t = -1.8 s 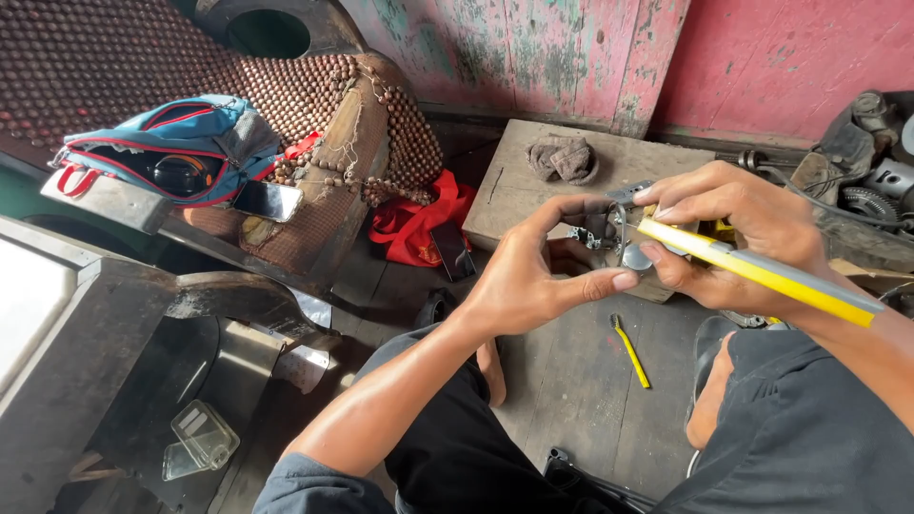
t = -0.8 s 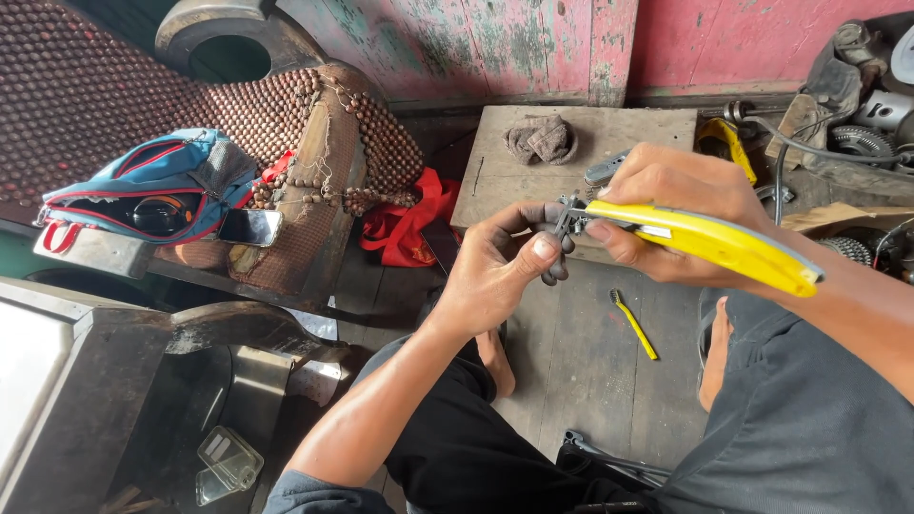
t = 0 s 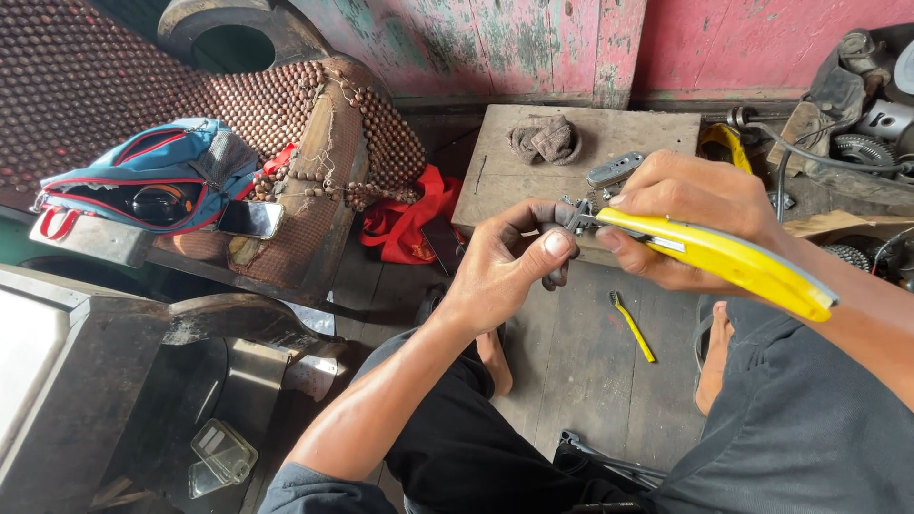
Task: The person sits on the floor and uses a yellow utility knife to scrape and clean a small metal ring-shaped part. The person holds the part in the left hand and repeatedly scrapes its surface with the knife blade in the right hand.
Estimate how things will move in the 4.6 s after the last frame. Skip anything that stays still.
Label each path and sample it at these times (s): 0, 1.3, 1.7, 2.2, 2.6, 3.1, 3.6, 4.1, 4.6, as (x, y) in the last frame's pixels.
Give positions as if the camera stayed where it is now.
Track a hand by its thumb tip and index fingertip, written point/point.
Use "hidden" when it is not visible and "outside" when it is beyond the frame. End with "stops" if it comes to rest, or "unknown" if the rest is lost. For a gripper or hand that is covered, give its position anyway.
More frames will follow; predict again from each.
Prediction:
yellow and gray utility knife: (701, 250) (701, 258) (684, 275) (687, 272) (687, 276) (683, 274) (729, 241) (713, 256) (688, 267)
small metal ring-shaped part: (573, 223) (568, 234) (566, 240) (565, 237) (569, 236) (570, 236) (559, 209) (568, 218) (576, 226)
left hand: (568, 233)/(579, 224) (558, 233)/(570, 240) (562, 234)/(569, 238) (565, 236)/(569, 240) (568, 240)/(571, 235) (567, 237)/(570, 232) (543, 210)/(570, 194) (553, 220)/(582, 212) (565, 232)/(592, 216)
right hand: (603, 237)/(617, 210) (604, 237)/(617, 218) (591, 252)/(604, 231) (591, 253)/(601, 232) (591, 256)/(597, 233) (594, 256)/(600, 233) (627, 227)/(640, 204) (609, 240)/(620, 212) (590, 256)/(598, 226)

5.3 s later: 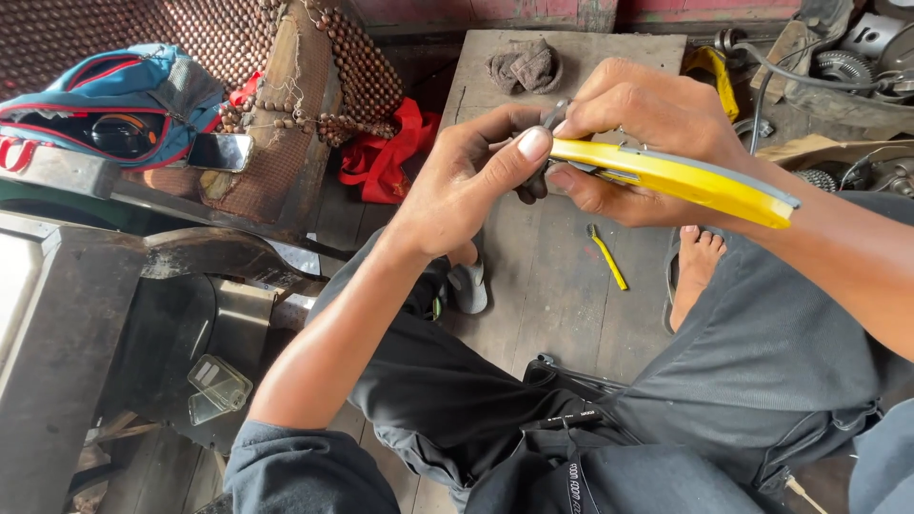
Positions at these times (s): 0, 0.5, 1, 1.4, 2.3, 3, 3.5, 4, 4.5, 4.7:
yellow and gray utility knife: (661, 174) (694, 178) (700, 149) (699, 151) (670, 179) (664, 199) (688, 159) (675, 137) (696, 139) (718, 135)
small metal ring-shaped part: (553, 131) (573, 130) (573, 126) (576, 134) (567, 144) (572, 145) (587, 115) (581, 115) (590, 109) (604, 107)
left hand: (540, 139)/(566, 127) (563, 134)/(585, 129) (558, 126)/(590, 113) (565, 145)/(587, 128) (553, 155)/(573, 141) (557, 157)/(574, 142) (575, 120)/(587, 119) (571, 126)/(592, 109) (581, 121)/(598, 119) (595, 116)/(618, 103)
right hand: (556, 171)/(564, 134) (580, 175)/(593, 135) (596, 135)/(609, 109) (600, 140)/(612, 120) (580, 167)/(593, 142) (582, 176)/(595, 157) (598, 142)/(609, 117) (589, 125)/(602, 105) (600, 125)/(618, 107) (619, 122)/(641, 100)

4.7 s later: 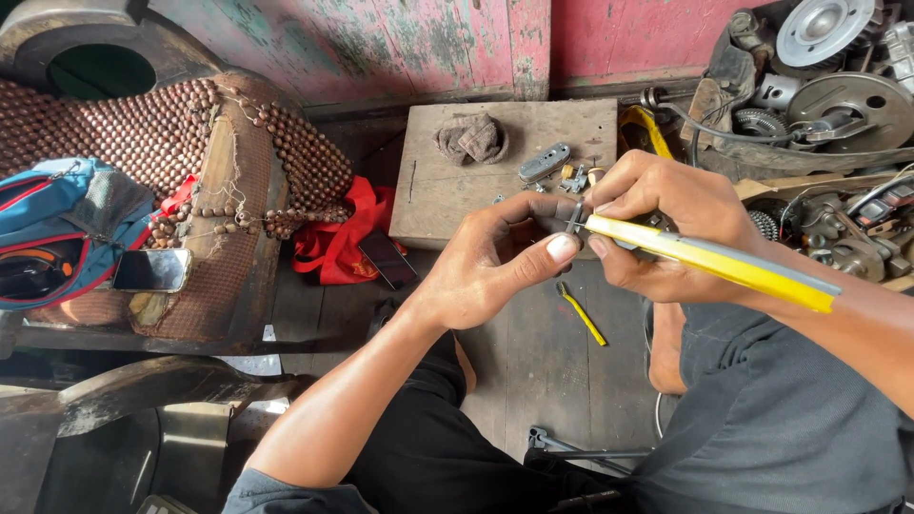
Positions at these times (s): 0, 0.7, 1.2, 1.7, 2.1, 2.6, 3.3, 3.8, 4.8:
yellow and gray utility knife: (697, 256) (714, 253) (695, 276) (699, 291) (730, 281) (705, 284) (676, 288) (666, 290) (615, 299)
small metal ring-shaped part: (574, 228) (584, 224) (580, 222) (576, 224) (560, 218) (568, 225) (571, 217) (562, 214) (508, 242)
left hand: (569, 245)/(586, 218) (577, 240)/(593, 215) (574, 237)/(588, 220) (572, 240)/(584, 221) (555, 224)/(572, 211) (564, 238)/(574, 207) (569, 230)/(573, 200) (561, 228)/(562, 201) (506, 245)/(514, 224)
right hand: (592, 242)/(611, 220) (605, 236)/(624, 215) (598, 242)/(598, 224) (599, 257)/(618, 241) (621, 232)/(647, 226) (616, 229)/(628, 220) (601, 233)/(602, 226) (601, 265)/(583, 237) (551, 276)/(533, 255)

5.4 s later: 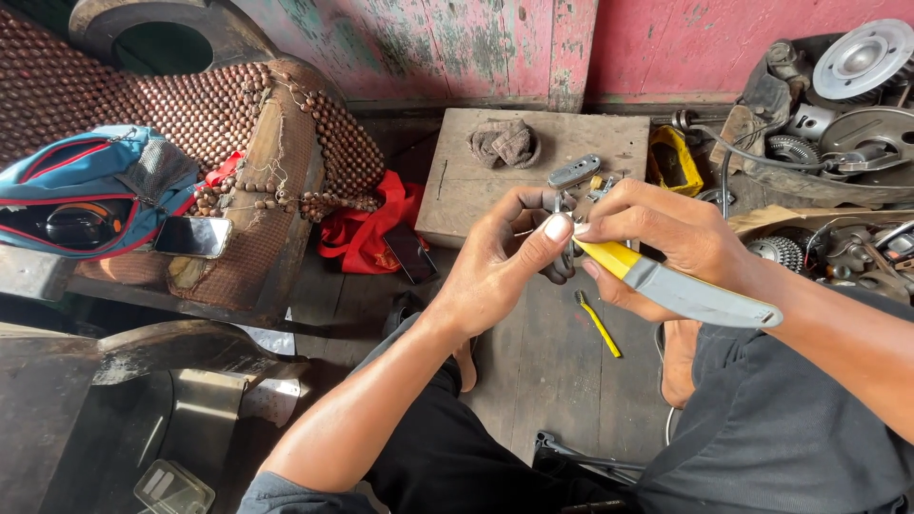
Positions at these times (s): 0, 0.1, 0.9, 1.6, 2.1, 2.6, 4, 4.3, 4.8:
yellow and gray utility knife: (663, 283) (665, 286) (682, 285) (683, 280) (689, 278) (687, 277) (708, 282) (694, 283) (690, 279)
small metal ring-shaped part: (561, 226) (563, 224) (579, 222) (575, 221) (577, 218) (578, 216) (582, 220) stops
left hand: (563, 226)/(567, 215) (563, 221)/(567, 210) (576, 215)/(582, 212) (572, 213)/(580, 213) (571, 216)/(582, 207) (578, 211)/(590, 229) (575, 209)/(585, 241) stops
right hand: (586, 260)/(580, 233) (589, 259)/(582, 236) (606, 261)/(602, 234) (604, 254)/(599, 228) (608, 256)/(602, 226) (608, 256)/(605, 221) (641, 231)/(625, 234) (614, 263)/(610, 227) (616, 260)/(605, 227)

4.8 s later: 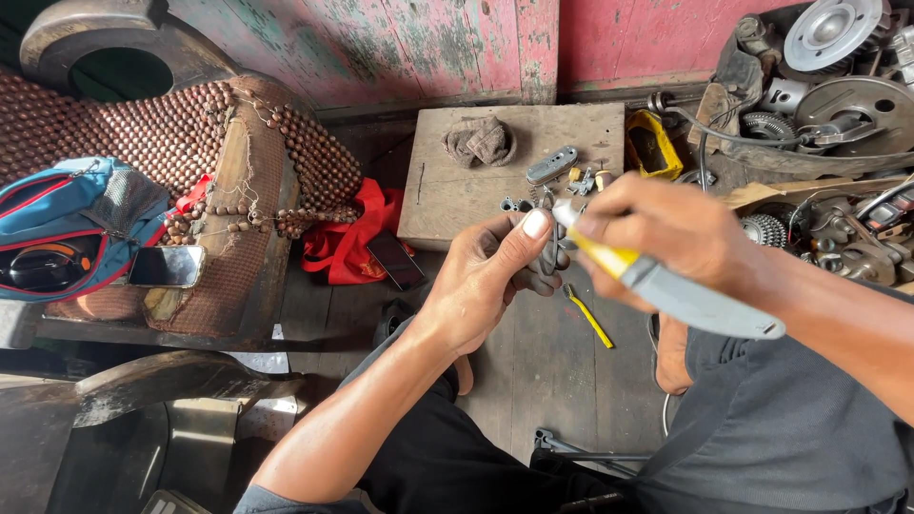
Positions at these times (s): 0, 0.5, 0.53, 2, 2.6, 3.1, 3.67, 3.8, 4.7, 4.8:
yellow and gray utility knife: (660, 283) (671, 279) (675, 274) (657, 278) (668, 277) (663, 279) (666, 278) (663, 303) (653, 299) (665, 282)
left hand: (542, 219)/(555, 248) (542, 218)/(558, 245) (541, 219)/(558, 246) (543, 219)/(541, 256) (548, 220)/(546, 253) (548, 220)/(545, 255) stops
right hand: (585, 266)/(570, 235) (602, 226)/(597, 243) (601, 226)/(597, 242) (587, 259)/(573, 229) (584, 248)/(584, 218) (578, 254)/(577, 225) (577, 249)/(580, 226) (574, 275)/(580, 252) (568, 272)/(578, 249) (578, 242)/(587, 224)

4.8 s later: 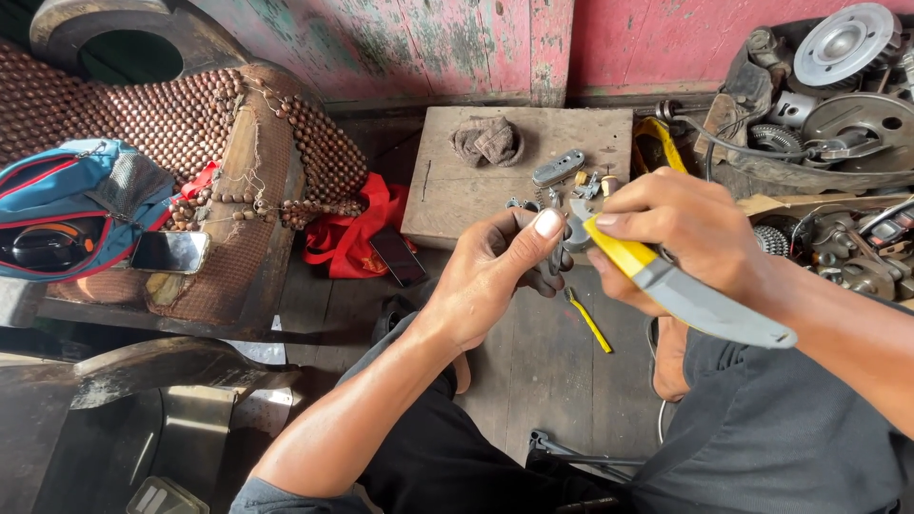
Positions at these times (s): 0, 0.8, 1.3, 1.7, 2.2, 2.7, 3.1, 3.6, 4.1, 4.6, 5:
yellow and gray utility knife: (674, 286) (657, 298) (649, 295) (653, 287) (660, 284) (671, 289) (667, 288) (668, 285) (671, 293) (670, 285) (671, 284)
left hand: (556, 218)/(549, 253) (540, 214)/(550, 190) (539, 220)/(547, 196) (575, 263)/(545, 173) (584, 267)/(544, 174) (571, 262)/(545, 176) (579, 272)/(556, 184) (579, 272)/(558, 187) (580, 272)/(556, 186) (579, 271)/(557, 187) (583, 278)/(559, 187)
right hand: (589, 244)/(599, 226) (574, 272)/(582, 249) (591, 264)/(560, 254) (574, 244)/(626, 235) (578, 234)/(631, 242) (589, 270)/(606, 241) (590, 276)/(602, 243) (589, 274)/(604, 242) (592, 281)/(601, 245) (593, 271)/(601, 240) (597, 270)/(599, 235)

